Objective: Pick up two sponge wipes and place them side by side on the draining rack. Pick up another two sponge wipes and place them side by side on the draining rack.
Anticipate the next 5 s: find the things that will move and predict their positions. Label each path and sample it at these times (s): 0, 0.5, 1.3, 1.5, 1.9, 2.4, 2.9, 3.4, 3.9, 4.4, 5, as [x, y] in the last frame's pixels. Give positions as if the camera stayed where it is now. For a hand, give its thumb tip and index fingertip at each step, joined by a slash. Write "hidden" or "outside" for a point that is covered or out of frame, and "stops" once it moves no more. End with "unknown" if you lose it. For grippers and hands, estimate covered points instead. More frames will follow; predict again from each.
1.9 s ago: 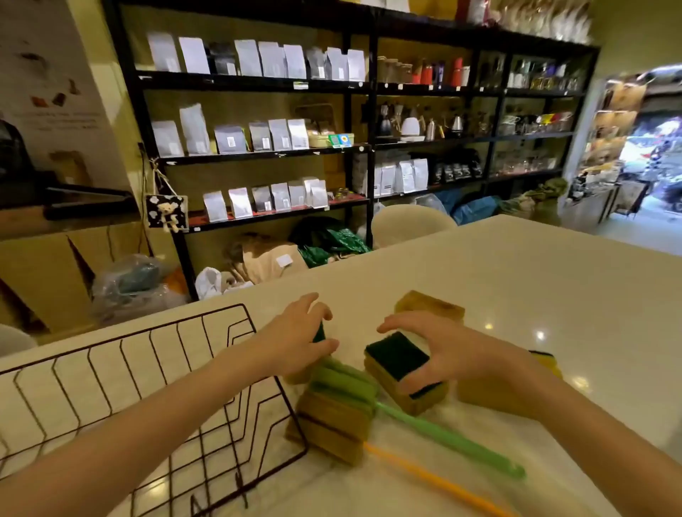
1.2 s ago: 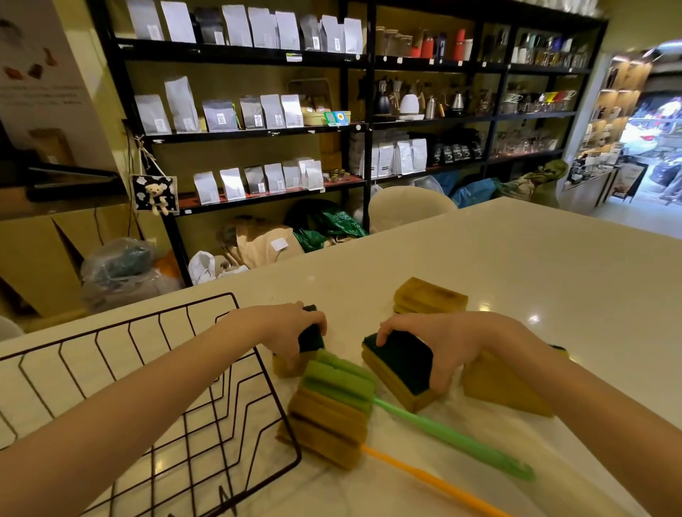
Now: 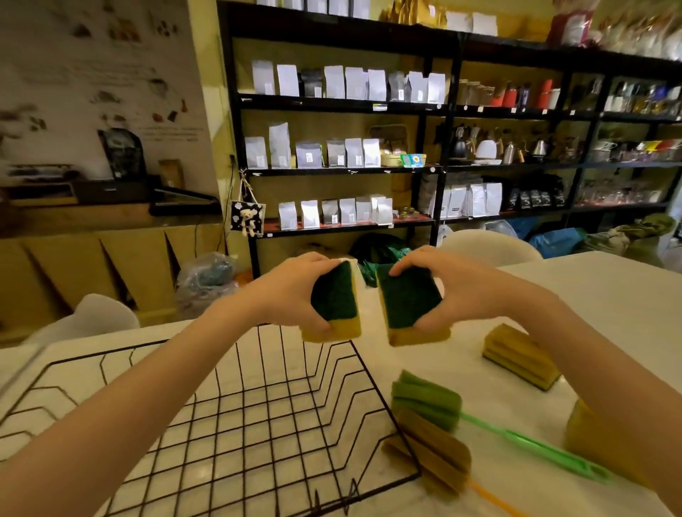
yellow sponge with green pad: [331, 304] [138, 365] [72, 447] [74, 448] [75, 459] stops
yellow sponge with green pad: [412, 305] [253, 342] [185, 418] stops
yellow sponge with dark green pad: [607, 442] [607, 442] [607, 442] [607, 442] [607, 442] [607, 442] [607, 442] [647, 431] [637, 373] [624, 393] [623, 396]
left hand: [337, 327]/[349, 256] [166, 386]/[193, 300] [109, 474]/[147, 395] [110, 474]/[146, 394] [134, 453]/[156, 394] [331, 348]/[335, 291] [540, 350]/[533, 298] [555, 375]/[561, 343] [549, 373]/[562, 345] [530, 373]/[556, 346] [544, 342]/[542, 324]
right hand: [409, 323]/[387, 269] [237, 364]/[223, 308] [154, 450]/[156, 390] [154, 450]/[157, 393] [162, 447]/[158, 384] [320, 346]/[313, 288] [541, 344]/[526, 298] [622, 433]/[583, 384] [620, 376]/[611, 347] [598, 382]/[593, 368] [598, 386]/[598, 371]

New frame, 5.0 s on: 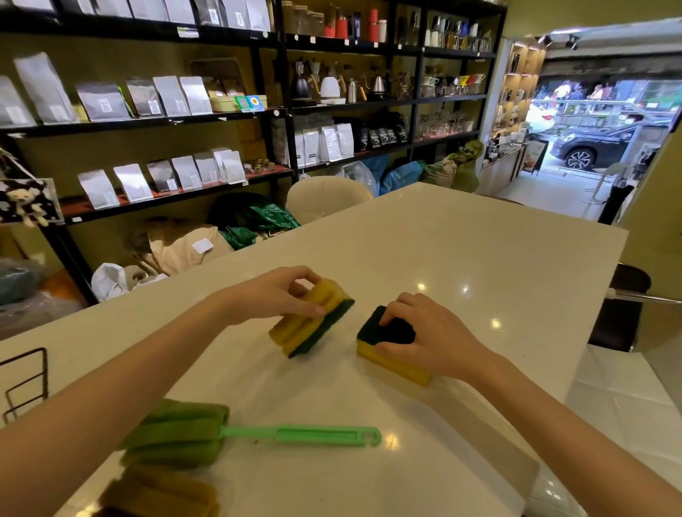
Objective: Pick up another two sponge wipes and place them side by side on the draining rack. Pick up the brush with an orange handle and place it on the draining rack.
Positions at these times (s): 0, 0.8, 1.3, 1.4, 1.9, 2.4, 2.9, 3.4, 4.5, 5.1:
yellow sponge with green pad: [312, 318] [313, 350] [314, 353] [314, 354] [282, 333] outside outside outside outside outside
yellow sponge with dark green pad: [394, 345] [398, 343] [397, 346] [393, 348] [359, 325] outside outside outside outside outside
sponge brush with orange handle: [170, 498] [170, 498] [170, 498] [170, 498] [170, 498] [170, 498] [170, 498] [170, 498] [170, 498] [266, 488]
left hand: [326, 308]/[328, 286] [319, 351]/[337, 288] [309, 382]/[342, 311] [310, 382]/[342, 311] [287, 365]/[305, 280] outside outside outside outside outside/[217, 473]
right hand: [374, 342]/[379, 322] [400, 356]/[369, 308] [441, 363]/[362, 317] [427, 374]/[360, 316] [340, 352]/[333, 283] outside outside outside outside outside

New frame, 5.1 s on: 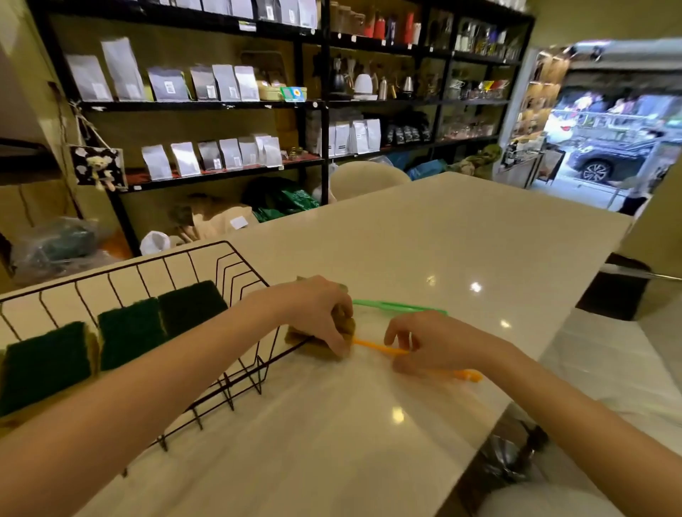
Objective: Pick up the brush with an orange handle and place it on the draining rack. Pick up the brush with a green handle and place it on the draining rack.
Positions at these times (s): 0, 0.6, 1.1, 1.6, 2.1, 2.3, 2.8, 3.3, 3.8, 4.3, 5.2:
sponge brush with orange handle: [368, 344] [365, 281] [254, 260] [107, 359] [93, 425] [92, 430] [139, 412] stops
sponge brush with green handle: [375, 305] [375, 305] [375, 305] [375, 305] [375, 305] [375, 305] [375, 305] [375, 305] [360, 305] [347, 275] [113, 322]
left hand: [352, 350]/[356, 312] [346, 284]/[351, 252] [219, 266]/[226, 224] [18, 389]/[36, 335] [4, 459]/[31, 399] [9, 463]/[31, 401] [102, 388]/[111, 349] [298, 284]/[299, 245] [335, 312]/[347, 279] [322, 275]/[328, 249] [57, 346]/[66, 297]
right hand: [392, 363]/[383, 342] [393, 284]/[392, 282] [274, 253]/[272, 251] [113, 352]/[118, 346] [103, 405]/[94, 406] [104, 407]/[103, 404] [142, 358]/[117, 362] [308, 261]/[294, 240] [381, 308]/[369, 295] [365, 274]/[356, 272] [142, 313]/[121, 305]

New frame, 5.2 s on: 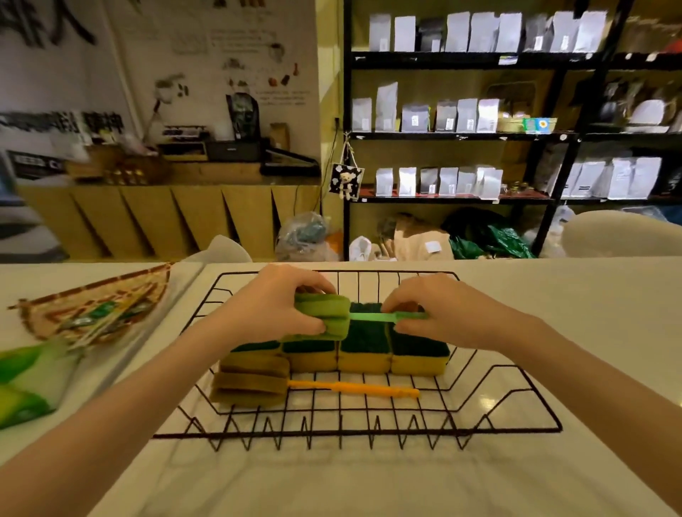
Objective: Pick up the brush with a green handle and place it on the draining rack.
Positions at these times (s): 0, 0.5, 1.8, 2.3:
sponge brush with green handle: [362, 317] [379, 225] [379, 390] [371, 411]
left hand: [332, 323]/[345, 287] [336, 281]/[311, 222] [320, 390]/[336, 378] [332, 402]/[350, 392]
right hand: [387, 320]/[372, 306] [374, 263]/[367, 249] [419, 395]/[397, 361] [406, 423]/[403, 392]

